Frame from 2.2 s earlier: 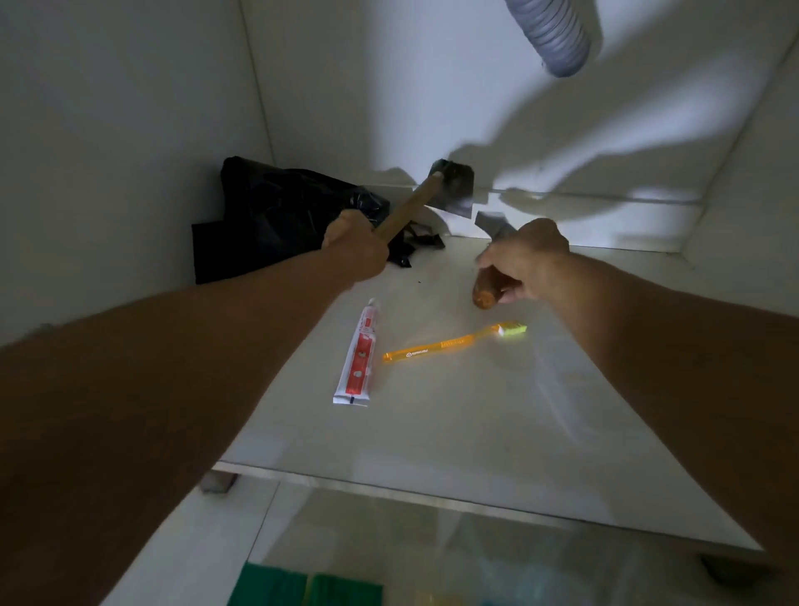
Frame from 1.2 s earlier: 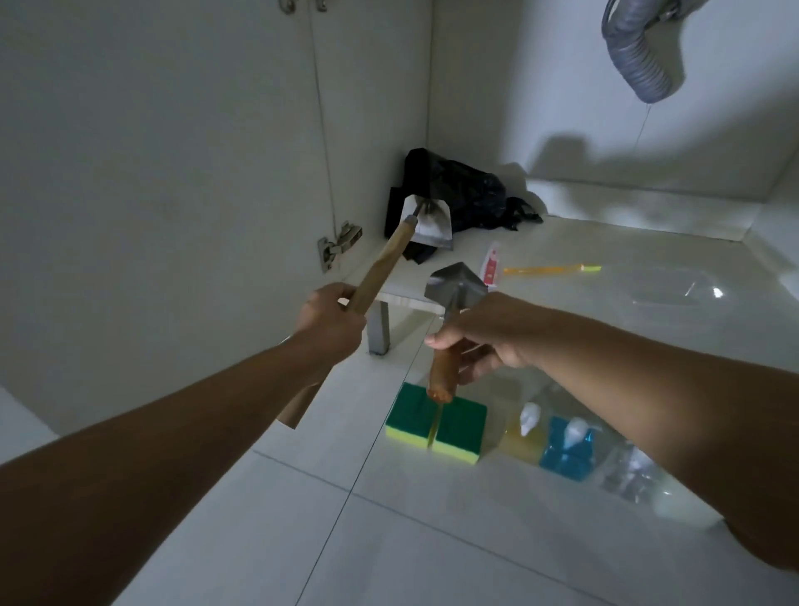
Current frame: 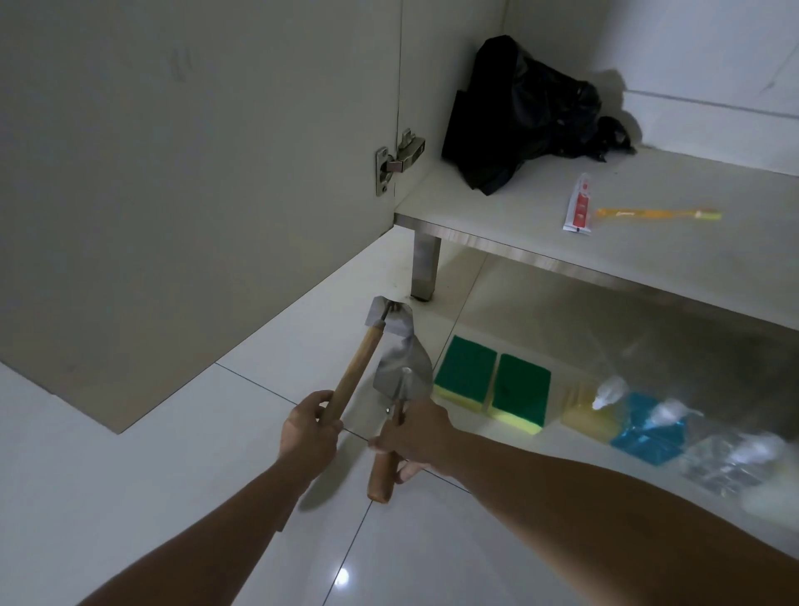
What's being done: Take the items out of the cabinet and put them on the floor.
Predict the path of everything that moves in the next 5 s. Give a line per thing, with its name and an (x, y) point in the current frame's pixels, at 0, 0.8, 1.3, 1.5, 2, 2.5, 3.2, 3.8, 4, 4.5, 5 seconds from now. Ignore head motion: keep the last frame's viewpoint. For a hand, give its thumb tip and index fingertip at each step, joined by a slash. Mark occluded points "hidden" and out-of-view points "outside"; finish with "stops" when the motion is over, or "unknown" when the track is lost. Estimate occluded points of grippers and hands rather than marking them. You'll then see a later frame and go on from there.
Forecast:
garden trowel with wooden handle: (396, 412) (416, 402) (420, 390) stops
red and white toothpaste tube: (579, 205) (579, 205) (579, 205) (579, 205) (579, 205) (579, 205) (589, 217) (582, 198) (558, 246) (489, 465) (509, 460)
orange toothbrush: (658, 214) (658, 214) (658, 214) (658, 214) (658, 214) (658, 214) (671, 211) (703, 193) (648, 267) (539, 476) (538, 475)
left hand: (334, 416)/(336, 392) (354, 414)/(348, 383) (335, 415)/(347, 407) (337, 410)/(351, 399) (410, 362)/(396, 324) (604, 218)/(586, 192) (615, 188)/(593, 187) (607, 184)/(574, 184) (577, 240)/(553, 231) (498, 441)/(476, 417) (509, 438)/(494, 430)
right hand: (364, 445)/(384, 435) (386, 423)/(412, 416) (429, 391)/(439, 387) (454, 381)/(464, 380) (511, 299)/(525, 300) (724, 200)/(713, 204) (680, 213)/(664, 213) (704, 169)/(688, 182) (654, 264)/(660, 240) (550, 465)/(553, 463) (561, 462)/(565, 460)

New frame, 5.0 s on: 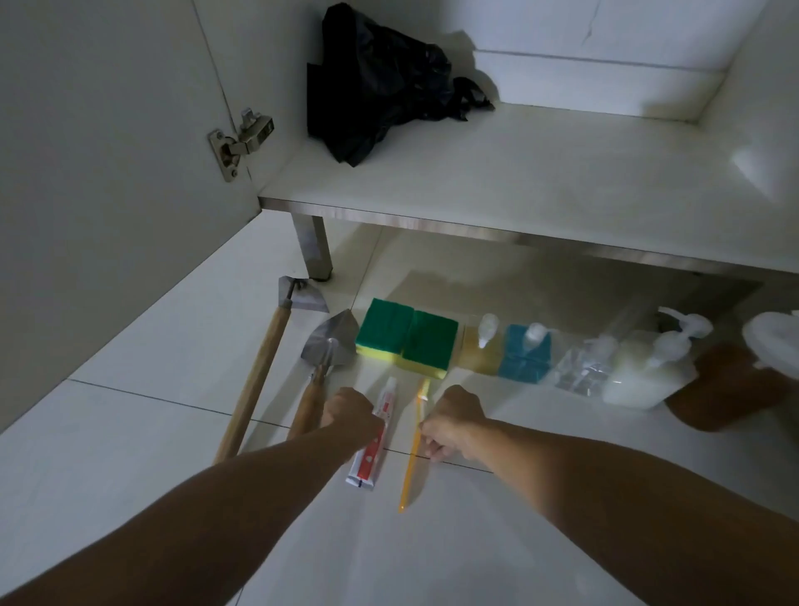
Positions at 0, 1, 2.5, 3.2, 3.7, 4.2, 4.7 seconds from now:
red and white toothpaste tube: (372, 440) (361, 421) stops
clear plastic container: hidden (615, 184) (503, 378) (483, 443) (479, 429) (479, 429) hidden
black plastic bag: (381, 82) (381, 82) (381, 82) (381, 82) (381, 82) (381, 82) (354, 86)
left hand: (377, 416)/(366, 410) (580, 178)/(557, 178) (487, 368)/(474, 374) (469, 435)/(457, 422) (463, 269)/(443, 263) (395, 151)/(343, 122) (373, 146)/(293, 76)
right hand: (426, 430)/(432, 427) (708, 168)/(712, 169) (593, 367)/(580, 335) (555, 447)/(558, 418) (538, 253)/(544, 246) (464, 152)/(481, 133) (409, 115)/(416, 52)

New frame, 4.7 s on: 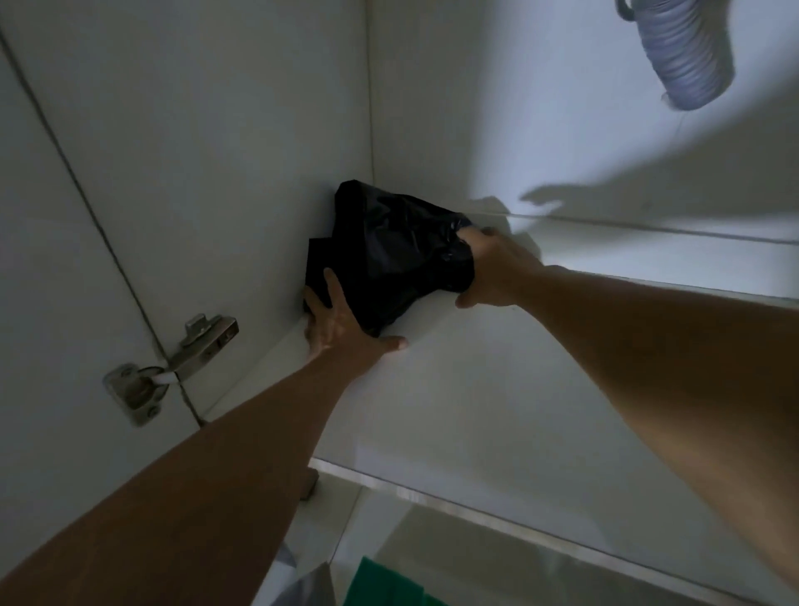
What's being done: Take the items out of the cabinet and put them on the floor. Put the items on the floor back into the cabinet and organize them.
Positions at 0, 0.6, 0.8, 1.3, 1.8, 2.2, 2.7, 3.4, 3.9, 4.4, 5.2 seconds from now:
black plastic bag: (390, 254) (370, 259) (371, 267) (367, 275) (366, 284) (371, 311) (208, 361) hidden hidden hidden hidden
left hand: (410, 340)/(324, 267) (402, 308)/(330, 265) (396, 308)/(328, 269) (387, 285)/(331, 285) (346, 309)/(335, 292) (311, 315)/(320, 306) (113, 405)/(84, 364) unknown
right hand: (454, 307)/(461, 240) (424, 293)/(399, 212) (409, 279)/(392, 242) (408, 311)/(401, 301) (425, 319)/(408, 287) (428, 323)/(430, 316) (334, 349)/(356, 347) unknown

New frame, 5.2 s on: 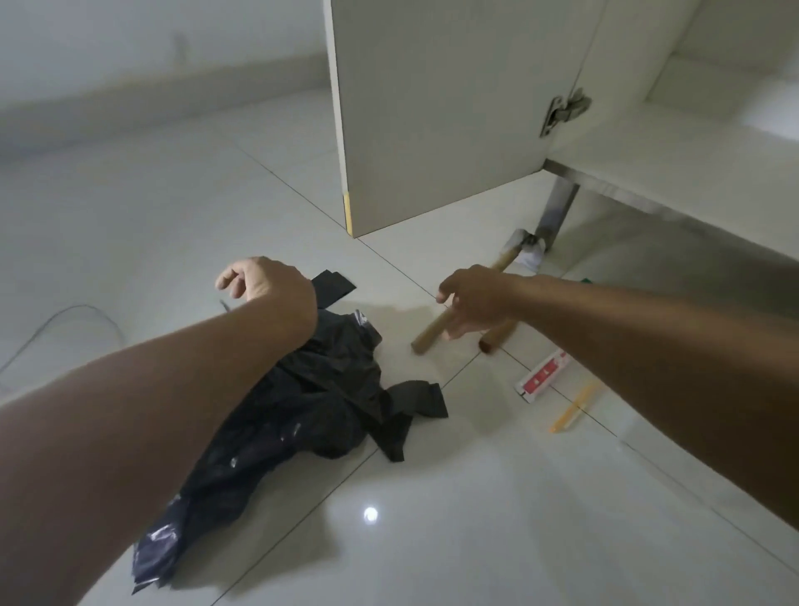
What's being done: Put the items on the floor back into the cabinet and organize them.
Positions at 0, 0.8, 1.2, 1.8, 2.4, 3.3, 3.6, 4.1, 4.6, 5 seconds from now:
left hand: (272, 318)/(263, 308) (582, 356)/(580, 338) (693, 443)/(692, 418) outside outside outside outside outside outside outside
right hand: (439, 336)/(436, 299) (743, 386)/(742, 364) outside outside outside outside outside outside outside outside

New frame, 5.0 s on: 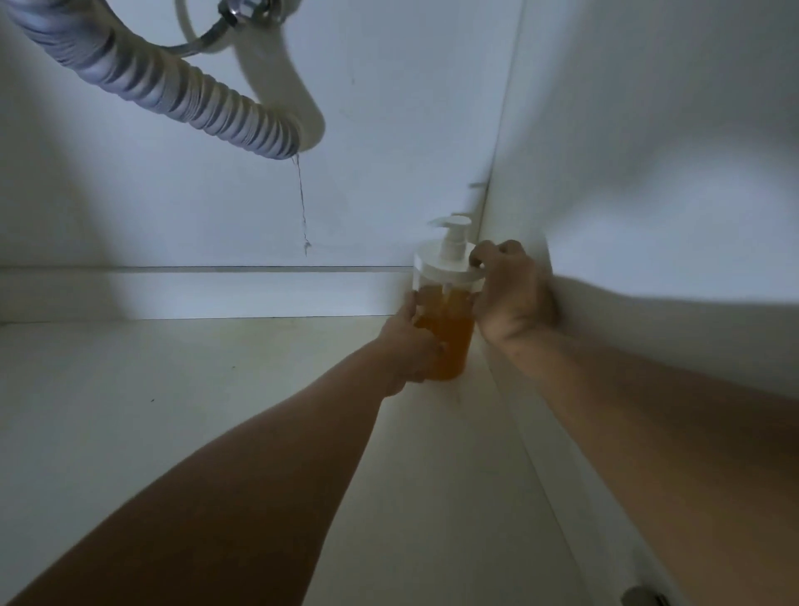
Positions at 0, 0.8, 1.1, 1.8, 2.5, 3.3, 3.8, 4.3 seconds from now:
round pump bottle of amber liquid: (446, 310) (451, 282) (450, 282) (450, 273) stops
left hand: (442, 353)/(419, 293) (447, 351)/(446, 310) (448, 352)/(439, 309) (367, 401)/(373, 368) outside outside outside outside
right hand: (481, 282)/(474, 253) (478, 251)/(479, 244) (481, 250)/(481, 246) (476, 323)/(472, 326) outside outside outside outside

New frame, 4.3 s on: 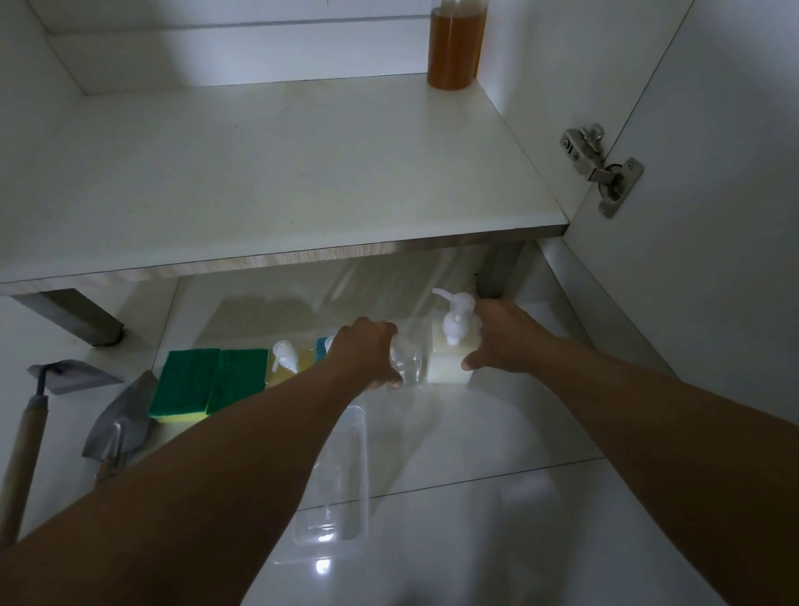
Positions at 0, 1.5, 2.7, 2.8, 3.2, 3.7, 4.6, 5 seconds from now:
square pump bottle of cream liquid: (453, 346) (474, 127) (467, 61) (466, 62) (467, 49) stops
small clear pump bottle: (404, 359) (326, 99) (422, 67) (428, 68) (441, 68) (470, 60) (485, 58) (481, 48)
left hand: (406, 379)/(395, 333) (340, 181)/(322, 142) (427, 90)/(415, 68) (433, 92)/(419, 69) (441, 95)/(429, 75) (469, 87)/(455, 81) (476, 96)/(445, 85) (393, 109)/(382, 102)
right hand: (461, 367)/(460, 313) (499, 136)/(483, 80) (477, 11)/(479, 14) (461, 33)/(478, 5) (485, 19)/(488, 18) outside outside (448, 53)/(436, 56)

